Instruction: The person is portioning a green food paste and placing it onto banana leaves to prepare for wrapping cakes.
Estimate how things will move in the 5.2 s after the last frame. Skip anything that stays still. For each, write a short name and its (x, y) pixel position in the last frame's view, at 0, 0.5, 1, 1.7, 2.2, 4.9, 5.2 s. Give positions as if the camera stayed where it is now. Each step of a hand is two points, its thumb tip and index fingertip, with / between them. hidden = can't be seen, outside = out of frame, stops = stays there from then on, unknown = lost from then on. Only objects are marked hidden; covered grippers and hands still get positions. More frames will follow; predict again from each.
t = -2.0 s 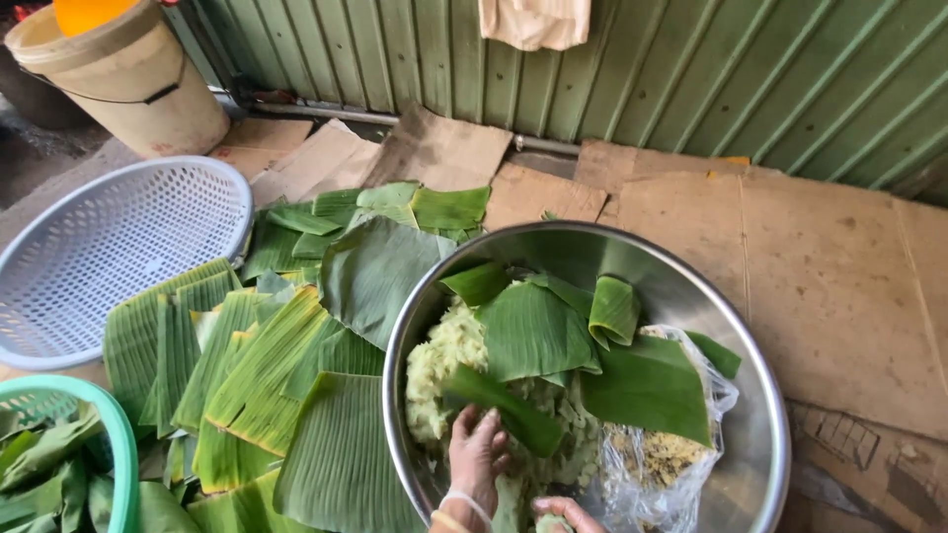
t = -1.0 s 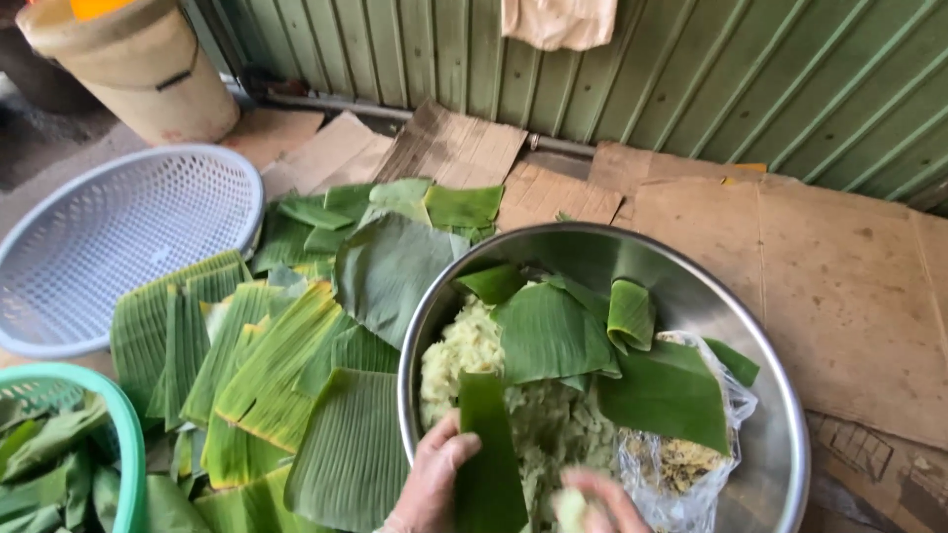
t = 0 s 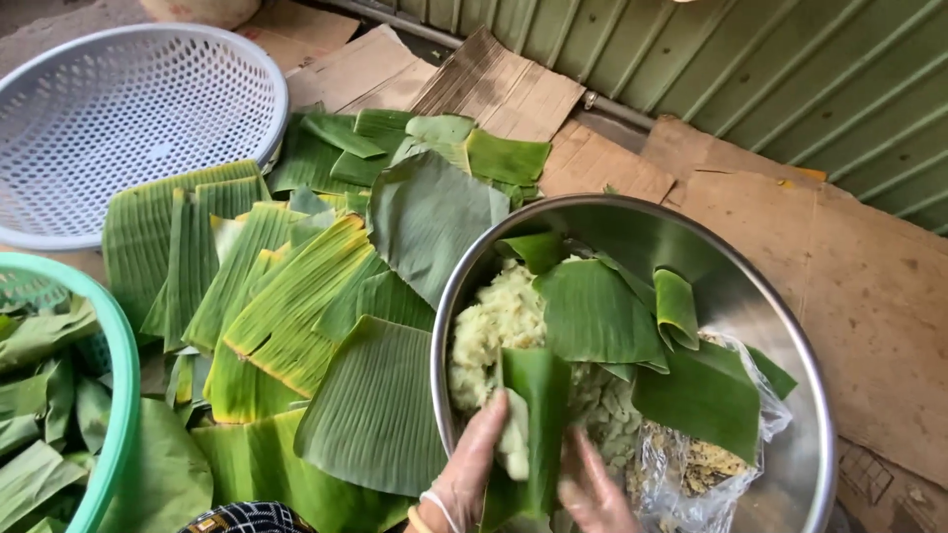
banana leaf piece: (539, 419) (539, 424) (536, 413) (527, 393) (546, 398) hidden hidden
curled banana leaf piece: (536, 250) (536, 250) (536, 250) (536, 250) (536, 250) (541, 244) (488, 283)
lump of green paste: (514, 437) (517, 452) (509, 435) (516, 408) (521, 423) hidden hidden
left hand: (504, 388)/(542, 395) (518, 394)/(541, 419) (492, 377)/(515, 396) (498, 392)/(529, 399) (498, 397)/(522, 403) (512, 315)/(516, 283) (476, 399)/(484, 365)
right hand: (569, 478)/(573, 422) (595, 424)/(596, 398) (553, 457)/(569, 421) (516, 494)/(507, 433) (517, 457)/(557, 436) (546, 532)/(539, 522) (560, 466)/(564, 434)

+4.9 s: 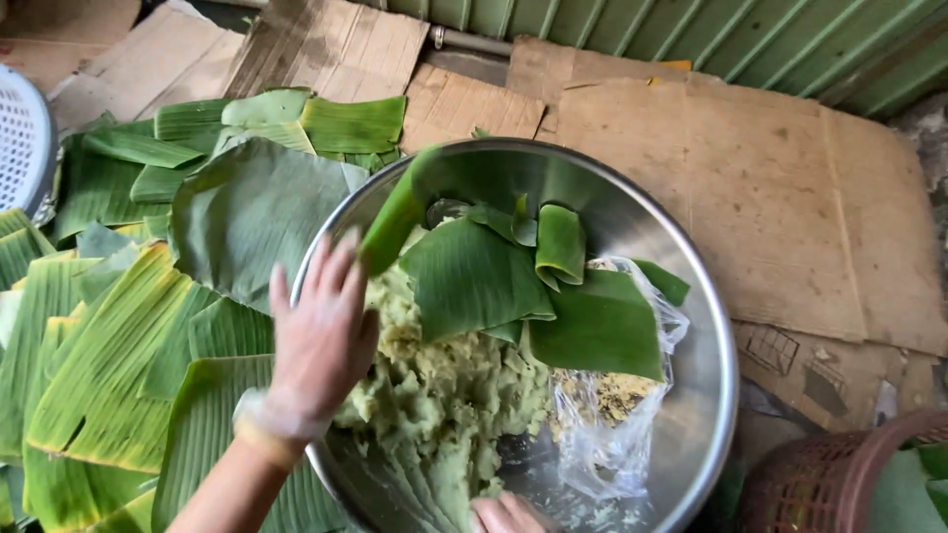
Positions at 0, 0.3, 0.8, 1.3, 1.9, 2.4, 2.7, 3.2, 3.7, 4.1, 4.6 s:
curled banana leaf piece: (394, 219) (345, 279) stops
lump of green paste: hidden hidden (478, 504) (465, 476) (447, 437) (421, 443) (432, 455) (440, 453) (438, 450) (446, 440) (438, 437)
left hand: (372, 310)/(366, 273) (363, 410)/(359, 372) (369, 406)/(367, 380) (428, 425)/(447, 406) (428, 426)/(439, 409) (417, 407)/(431, 400) (414, 410)/(435, 427) (419, 412)/(440, 422) (424, 408)/(440, 411) (436, 404)/(451, 399) (427, 398)/(443, 389)
right hand: (478, 516)/(471, 507) (475, 447)/(477, 410) (474, 518)/(486, 504) unknown

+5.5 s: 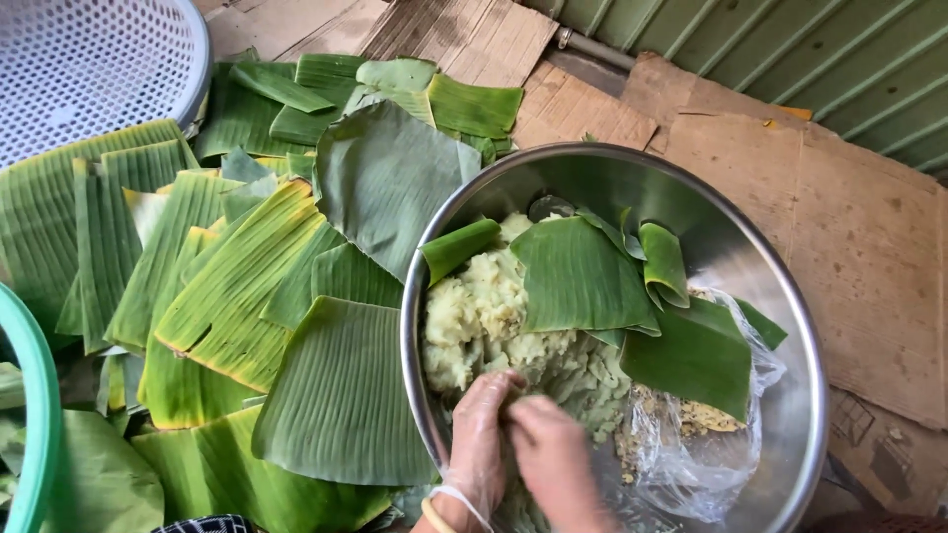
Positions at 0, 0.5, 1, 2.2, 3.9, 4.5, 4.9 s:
broad banana leaf piece: (584, 278) (584, 278) (584, 278) (584, 278) (568, 323) (611, 328) (530, 394)
lump of green paste: (531, 412) (540, 410) (523, 420) (593, 462) (490, 493) (495, 493) (584, 494)
left hand: (505, 380)/(517, 377) (512, 365)/(513, 336) (514, 372)/(536, 363) (582, 403)/(576, 376) (541, 393)/(547, 374) (571, 347)/(557, 343) (513, 414)/(525, 394)
right hand: (513, 426)/(506, 409) (558, 423)/(545, 386) (536, 437)/(545, 396) (588, 432)/(562, 437) (477, 498)/(480, 467) (473, 498)/(485, 463) (589, 481)/(571, 454)

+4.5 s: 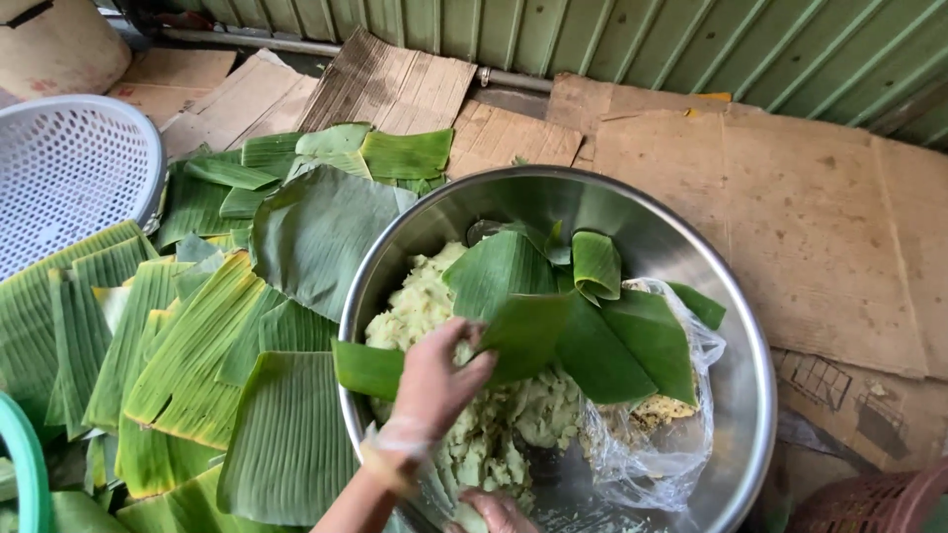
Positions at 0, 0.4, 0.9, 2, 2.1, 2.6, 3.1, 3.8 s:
broad banana leaf piece: (521, 335) (458, 411) (460, 368) (455, 404) (449, 401) (454, 408) (456, 427) (442, 441)
lump of green paste: (471, 517) (522, 499) hidden hidden hidden hidden hidden hidden
left hand: (488, 359)/(472, 358) (446, 433)/(460, 412) (426, 385)/(456, 385) (448, 387)/(464, 388) (447, 385)/(459, 387) (440, 393)/(457, 369) (456, 407)/(460, 400) (418, 403)/(460, 396)
right hand: (448, 525)/(459, 489) (522, 486)/(510, 463) (462, 448)/(464, 389) (471, 457)/(492, 417) (479, 458)/(481, 437) (476, 461)/(515, 418) (480, 455)/(487, 446) (460, 443)/(458, 474)

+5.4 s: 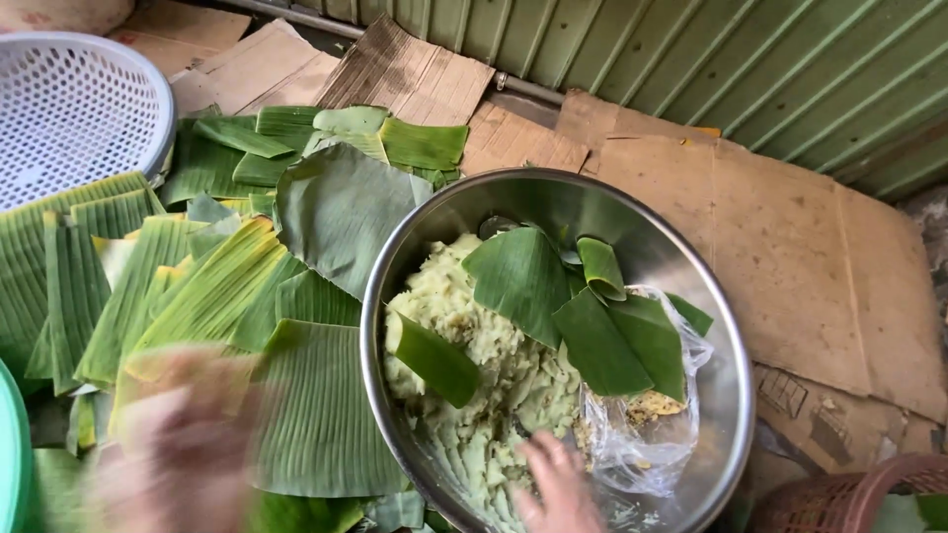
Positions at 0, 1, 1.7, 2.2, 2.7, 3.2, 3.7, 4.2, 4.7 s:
left hand: (198, 371)/(224, 364) (452, 372)/(465, 356) (450, 377)/(486, 373) (473, 387)/(483, 373) (488, 407)/(500, 398) (499, 416)/(489, 377) (482, 399)/(488, 393) (503, 413)/(507, 392) (489, 400)/(497, 396)

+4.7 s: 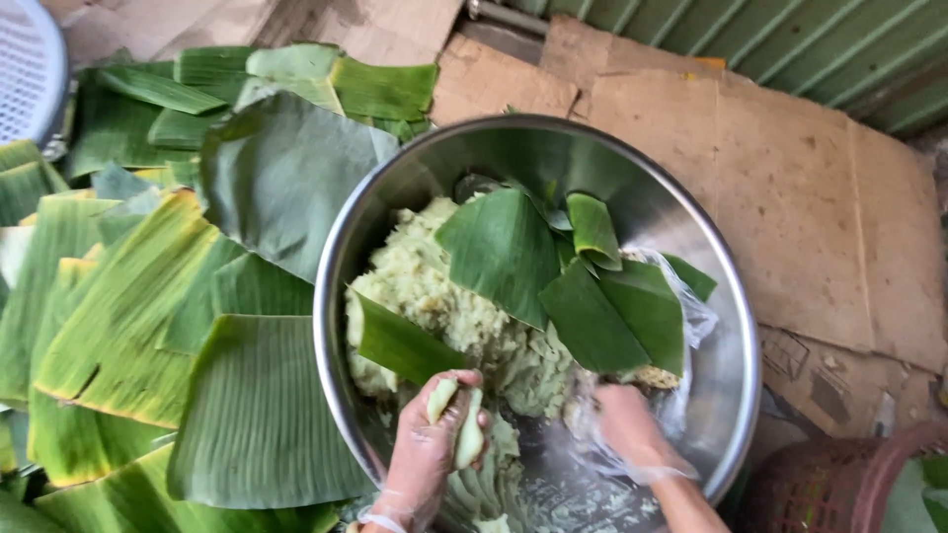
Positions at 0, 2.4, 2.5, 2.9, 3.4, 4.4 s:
dark banana leaf piece: (591, 318) (591, 318) (591, 318) (591, 318) (430, 387) (451, 364)
lump of green paste: (461, 419) (495, 411) (553, 436) (579, 470) (570, 492) hidden
left hand: (468, 389)/(477, 383) (475, 412)/(481, 365) (457, 395)/(481, 360) (564, 349)/(548, 336) (435, 397)/(433, 384) (424, 372)/(457, 372)
right hand: (598, 413)/(587, 405) (506, 417)/(495, 377) (556, 445)/(541, 395) (589, 476)/(579, 426) (579, 483)/(549, 459) (465, 458)/(424, 396)

